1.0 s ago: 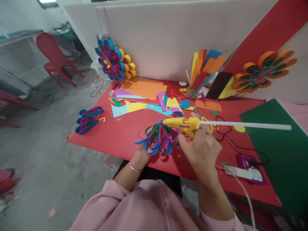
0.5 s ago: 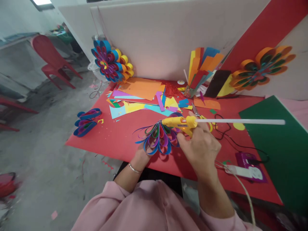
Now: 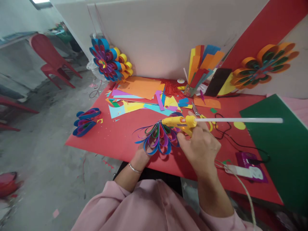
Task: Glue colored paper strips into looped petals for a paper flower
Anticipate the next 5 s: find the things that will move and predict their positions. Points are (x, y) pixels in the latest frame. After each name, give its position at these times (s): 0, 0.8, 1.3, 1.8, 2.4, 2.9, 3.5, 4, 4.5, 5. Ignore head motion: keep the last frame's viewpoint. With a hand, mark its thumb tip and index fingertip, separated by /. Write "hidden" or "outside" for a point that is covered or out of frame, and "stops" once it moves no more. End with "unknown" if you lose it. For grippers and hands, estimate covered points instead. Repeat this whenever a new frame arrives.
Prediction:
yellow hot glue gun: (183, 122) (183, 121) (186, 122) (186, 122) (189, 123) (189, 124) (187, 125) (186, 124) (191, 125) (191, 125)
fan-shaped half flower of multicolored paper loops: (159, 137) hidden hidden (158, 136) (159, 131) (158, 130) (159, 131) (159, 130) stops
right hand: (184, 130)/(190, 131) (185, 130)/(190, 130) (187, 129)/(193, 126) (187, 131)/(192, 128) (190, 133)/(195, 133) (190, 134)/(195, 132) (188, 133)/(193, 131) (188, 133)/(192, 129) (192, 133)/(196, 131) (192, 134)/(197, 130)

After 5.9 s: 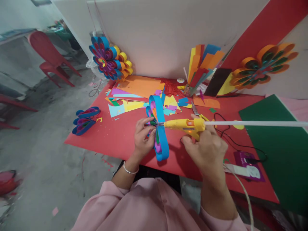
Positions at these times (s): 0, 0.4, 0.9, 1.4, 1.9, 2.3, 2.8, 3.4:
yellow hot glue gun: (189, 126) (191, 128) (190, 128) (188, 126) (192, 125) (196, 124) (194, 125) (192, 125)
fan-shaped half flower of multicolored paper loops: (157, 127) (156, 126) (156, 123) (156, 121) (161, 121) (162, 122) (161, 124) (160, 125)
left hand: (155, 129)/(157, 130) (157, 131)/(161, 128) (157, 128)/(160, 129) (158, 125)/(158, 128) stops
right hand: (189, 134)/(194, 127) (191, 136)/(196, 130) (192, 136)/(196, 135) (191, 134)/(194, 134) (193, 133)/(196, 130) (196, 132)/(199, 130) (194, 132)/(196, 132) (194, 133)/(196, 130)

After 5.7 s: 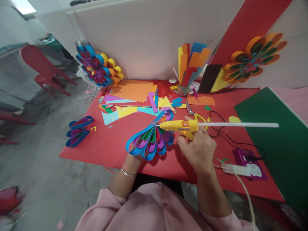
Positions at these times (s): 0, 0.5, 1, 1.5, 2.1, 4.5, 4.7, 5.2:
yellow hot glue gun: (183, 127) (182, 125) (184, 125) (180, 126) (186, 121) (198, 121) stops
fan-shaped half flower of multicolored paper loops: (151, 139) (152, 138) (154, 136) (152, 128) (145, 120) (157, 121) stops
right hand: (184, 134)/(186, 128) (183, 132)/(186, 123) (186, 133)/(187, 127) (182, 133)/(185, 124) (181, 128)/(184, 127) (161, 121)/(159, 121) stops

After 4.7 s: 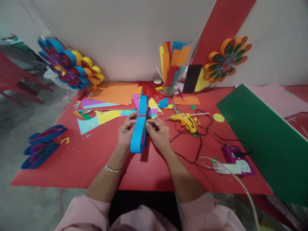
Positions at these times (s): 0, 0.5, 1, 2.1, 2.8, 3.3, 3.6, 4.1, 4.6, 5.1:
fan-shaped half flower of multicolored paper loops: (141, 124) (141, 124) (138, 119) (138, 118) (138, 116) (137, 113) (137, 113) (135, 116) stops
left hand: (142, 123)/(141, 122) (142, 122)/(142, 122) (137, 120)/(139, 120) (141, 124)/(143, 122) (140, 126)/(143, 122) (137, 126)/(137, 120) (138, 124)/(138, 118) stops
right hand: (146, 123)/(144, 124) (146, 122)/(145, 123) (141, 127)/(146, 118) stops

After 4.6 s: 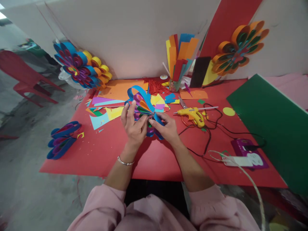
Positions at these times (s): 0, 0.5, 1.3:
right hand: (149, 120)/(150, 116) (149, 120)/(150, 117) (154, 116)/(150, 116)

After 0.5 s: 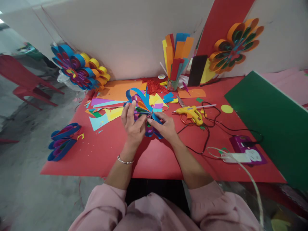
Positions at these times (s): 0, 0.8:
right hand: (148, 119)/(149, 116) (153, 115)/(149, 115)

